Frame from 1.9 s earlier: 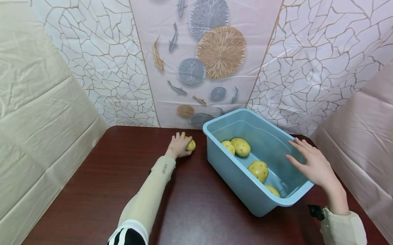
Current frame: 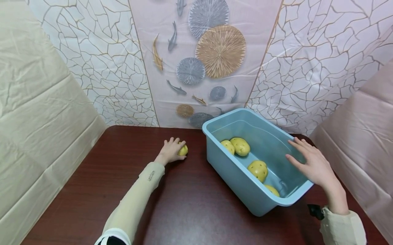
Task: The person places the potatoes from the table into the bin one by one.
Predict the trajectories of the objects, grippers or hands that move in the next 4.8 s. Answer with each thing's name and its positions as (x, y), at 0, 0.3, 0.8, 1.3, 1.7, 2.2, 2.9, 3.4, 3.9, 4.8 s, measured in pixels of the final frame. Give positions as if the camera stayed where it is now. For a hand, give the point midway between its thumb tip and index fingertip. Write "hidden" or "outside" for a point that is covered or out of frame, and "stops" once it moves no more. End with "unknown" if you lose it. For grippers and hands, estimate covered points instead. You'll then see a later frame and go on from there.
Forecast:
yellow potato: (182, 150) (181, 151) (180, 154) (184, 158) (188, 161) (192, 165) (195, 168) (199, 160) (210, 154) (235, 141)
left hand: (190, 149) (189, 150) (188, 153) (193, 157) (197, 160) (201, 165) (206, 168) (210, 162) (221, 155) (246, 143)

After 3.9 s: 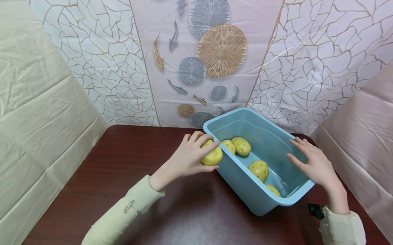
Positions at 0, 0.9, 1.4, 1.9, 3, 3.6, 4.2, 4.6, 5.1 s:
yellow potato: (211, 153) (237, 141) (241, 134) (246, 131) (252, 130) (255, 130) (256, 130) (255, 131) (261, 172)
left hand: (222, 154) (247, 143) (251, 136) (254, 133) (261, 132) stops

